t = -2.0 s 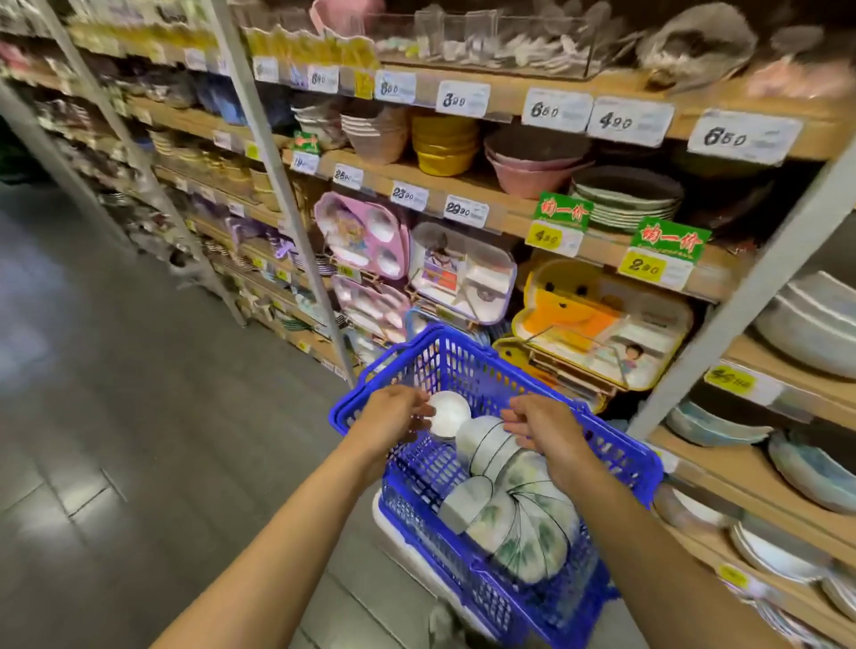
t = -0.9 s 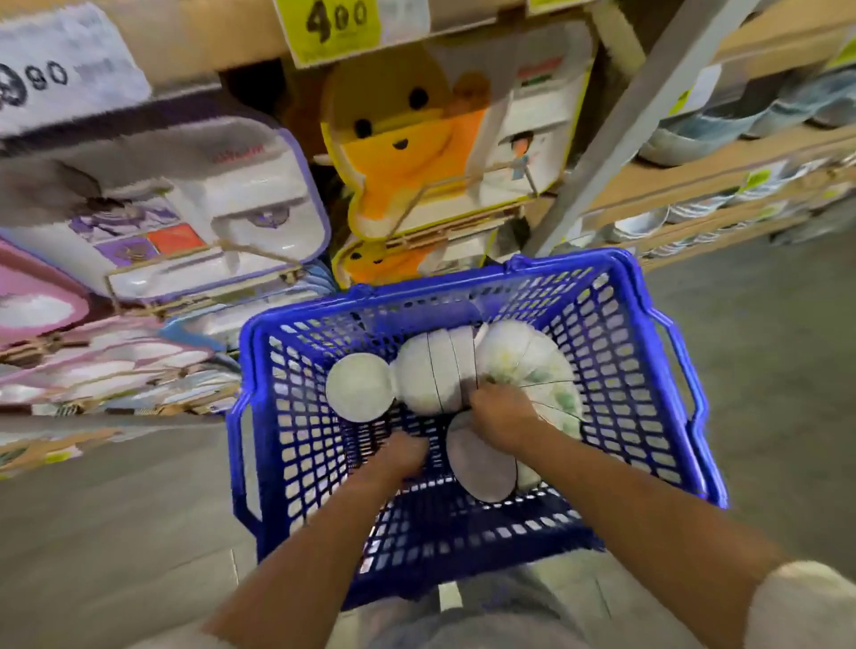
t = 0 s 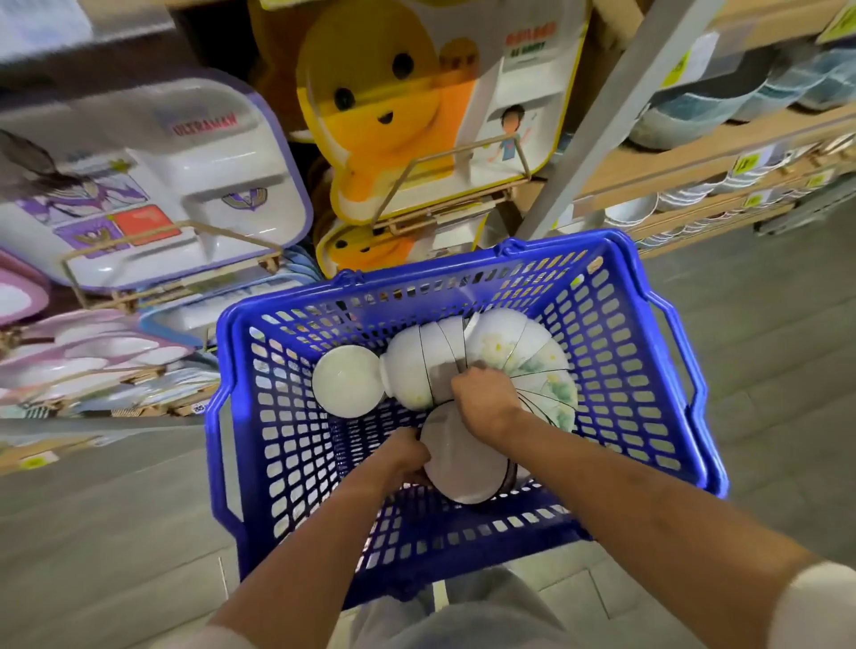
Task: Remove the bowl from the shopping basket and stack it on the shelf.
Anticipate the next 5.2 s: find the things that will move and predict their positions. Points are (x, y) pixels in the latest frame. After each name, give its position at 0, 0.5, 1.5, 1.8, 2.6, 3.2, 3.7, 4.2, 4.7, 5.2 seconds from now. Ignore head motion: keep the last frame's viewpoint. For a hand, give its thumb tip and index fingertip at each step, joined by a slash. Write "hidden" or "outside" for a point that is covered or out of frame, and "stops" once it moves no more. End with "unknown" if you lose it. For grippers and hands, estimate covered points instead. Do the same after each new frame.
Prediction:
white floral bowl with dark rim: (467, 455) (442, 426) hidden hidden hidden hidden hidden hidden hidden hidden
left hand: (428, 461)/(442, 451) (394, 418)/(405, 406) (271, 98)/outside unknown
right hand: (476, 393)/(463, 385) (467, 360)/(458, 350) unknown

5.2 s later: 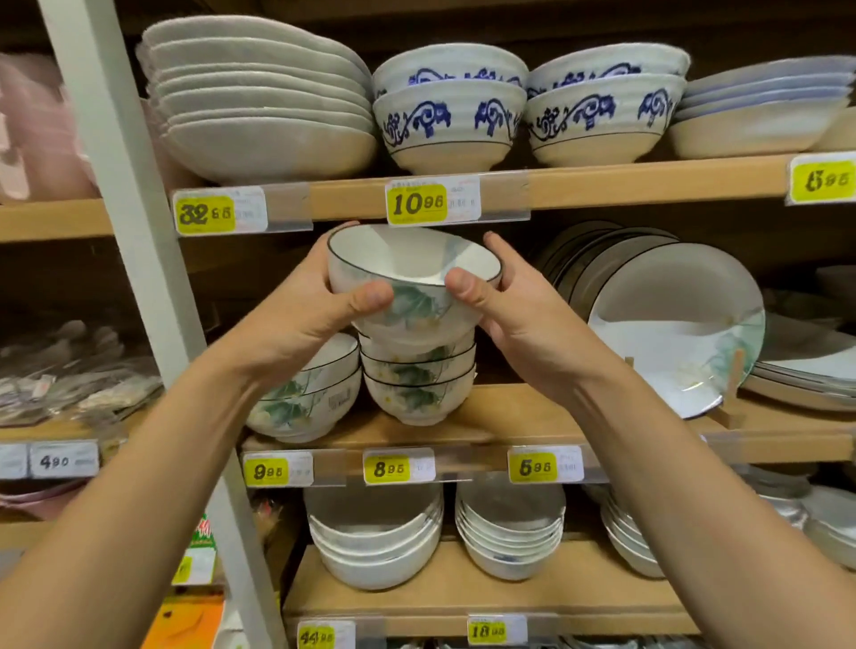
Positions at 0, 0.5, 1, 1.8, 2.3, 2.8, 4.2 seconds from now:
white floral bowl with dark rim: (413, 284) (403, 293) (413, 307) (419, 319) stops
left hand: (407, 289)/(400, 239) (380, 326)/(372, 265) (399, 320)/(395, 306) (405, 330)/(385, 327) (403, 326)/(358, 284) (333, 393)/(326, 353) outside
right hand: (442, 284)/(458, 236) (410, 327)/(448, 254) (413, 310)/(438, 280) (427, 324)/(443, 308) (433, 314)/(479, 284) (492, 347)/(486, 331) outside

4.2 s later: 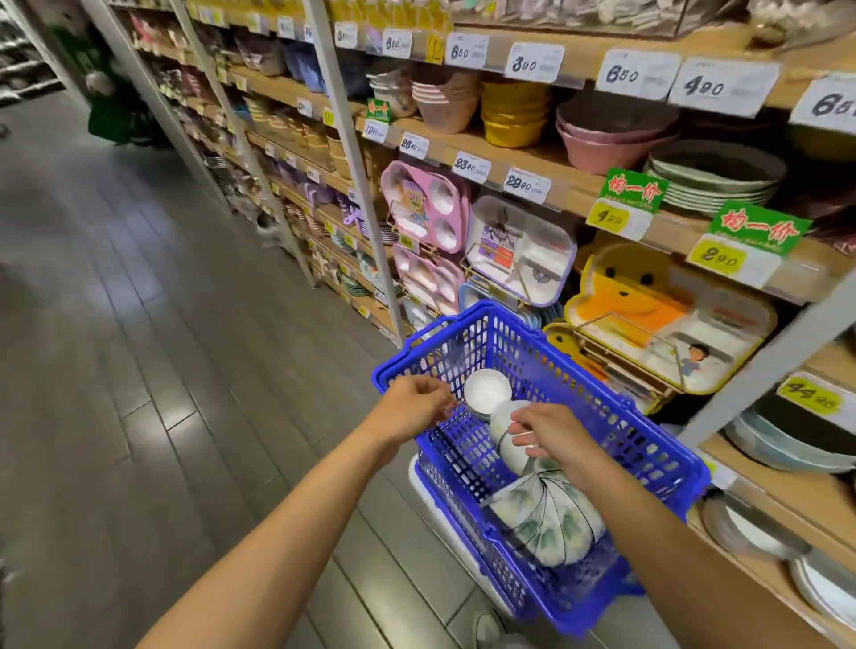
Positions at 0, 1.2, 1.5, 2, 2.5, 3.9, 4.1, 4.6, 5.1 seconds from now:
white floral bowl with dark rim: (512, 506) (505, 503) (504, 511) (501, 501) (526, 434) hidden hidden hidden hidden
left hand: (444, 396)/(453, 401) (487, 486)/(481, 493) (491, 503)/(487, 509) (473, 482)/(477, 486) (507, 397)/(523, 402) unknown
right hand: (515, 414)/(510, 419) (531, 483)/(547, 482) (535, 484)/(546, 484) (539, 482)/(541, 482) (566, 439)/(560, 423) unknown

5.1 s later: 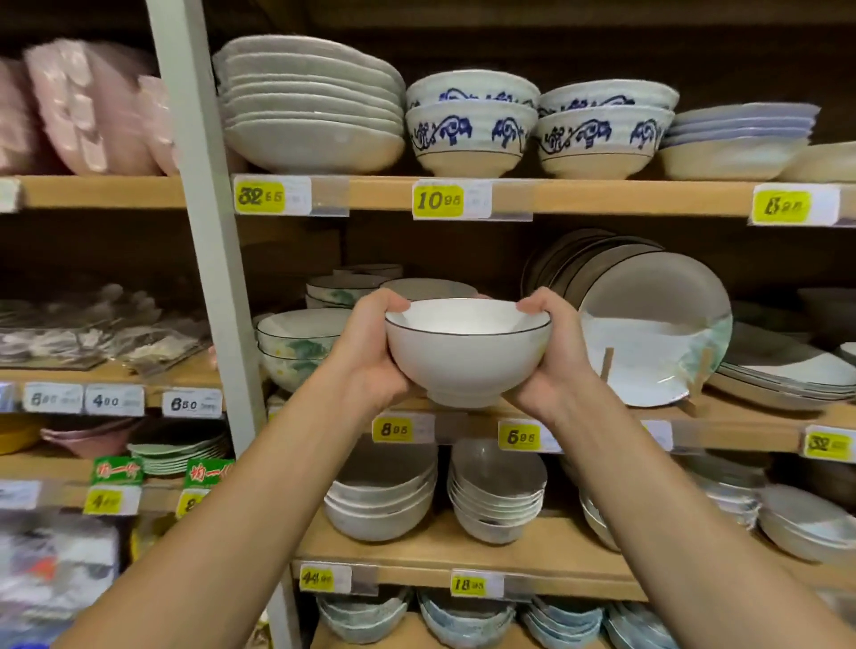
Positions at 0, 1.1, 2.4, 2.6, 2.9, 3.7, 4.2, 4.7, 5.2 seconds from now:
white floral bowl with dark rim: (428, 289) (428, 289) (428, 289) (428, 289) (428, 289) (428, 289) (428, 289) (421, 307) (427, 296)
white floral bowl with dark rim: (468, 349) (462, 338) (422, 266) (421, 271) (424, 278) (425, 281) (421, 280) (428, 280) (430, 273)
stack of three white floral bowls: (421, 354) (421, 354) (421, 354) (421, 354) (421, 354) (421, 354) (421, 354) (422, 350) (428, 333)
left hand: (412, 307)/(441, 307) (429, 314)/(432, 308) (386, 248)/(392, 251) (389, 247)/(399, 261) (395, 260)/(401, 266) (403, 272)/(399, 273) (353, 355)/(351, 327) (421, 380)/(399, 350) (423, 356)/(420, 343)
right hand: (509, 308)/(474, 305) (505, 299)/(473, 296) (438, 266)/(447, 247) (441, 263)/(448, 244) (442, 277)/(467, 242) (442, 289)/(446, 272) (432, 366)/(476, 312) (413, 366)/(445, 336) (421, 344)/(463, 328)

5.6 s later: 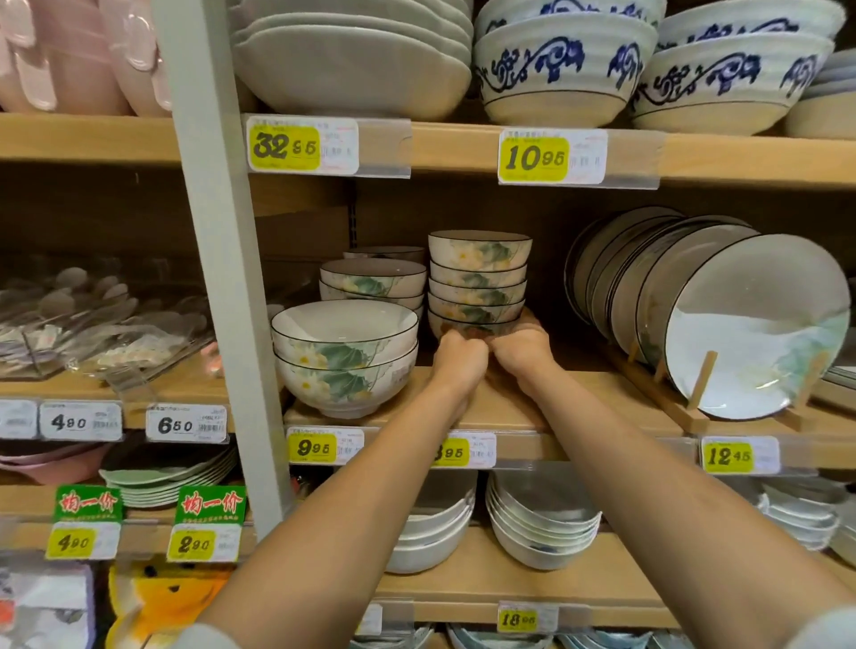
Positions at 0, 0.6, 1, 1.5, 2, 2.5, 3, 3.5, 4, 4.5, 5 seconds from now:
white floral bowl with dark rim: (477, 276) (472, 264) (468, 259) stops
white floral bowl with dark rim: (479, 250) (473, 242) (469, 239) stops
stack of three white floral bowls: (476, 313) (472, 295) (469, 287) (467, 283) (466, 280) (462, 286) stops
left hand: (482, 350)/(471, 341) (468, 306)/(464, 303) (464, 299)/(465, 295) (464, 300)/(466, 298) (470, 296)/(466, 291) (456, 300)/(460, 309) (499, 317)/(511, 325) (344, 564)/(398, 549) outside outside outside
right hand: (481, 338)/(503, 326) (475, 307)/(488, 302) (470, 302)/(479, 300) (471, 295)/(476, 300) (472, 294)/(476, 300) (485, 288)/(484, 290) (547, 318)/(535, 324) (489, 513)/(466, 514) outside outside outside

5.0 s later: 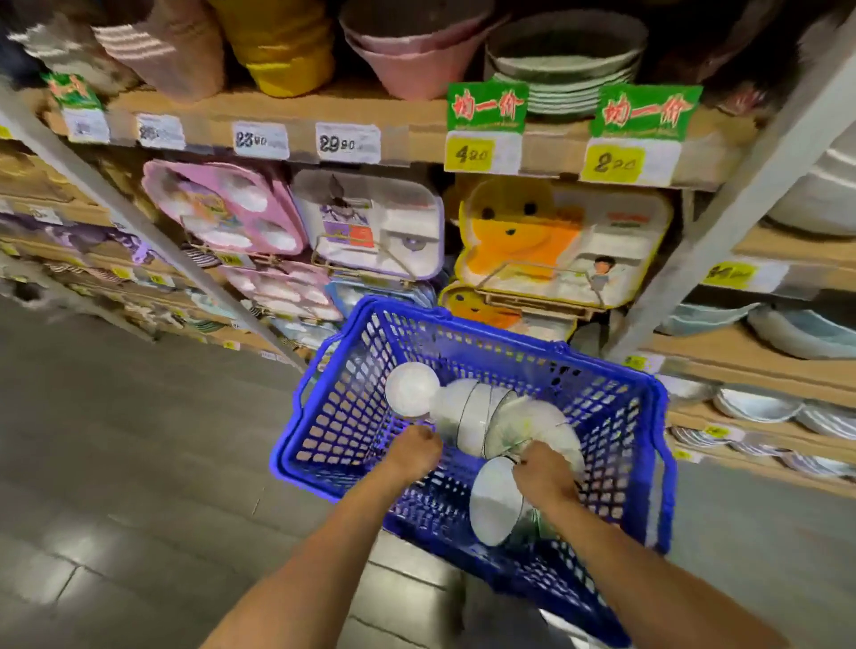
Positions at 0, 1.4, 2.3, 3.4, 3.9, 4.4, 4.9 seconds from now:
white floral bowl with dark rim: (500, 502) (498, 503) (508, 392) hidden hidden hidden outside
left hand: (436, 441)/(437, 453) (465, 498)/(475, 499) (474, 369)/(497, 356) unknown
right hand: (522, 464)/(531, 463) (534, 490)/(538, 449) (562, 399)/(547, 395) unknown

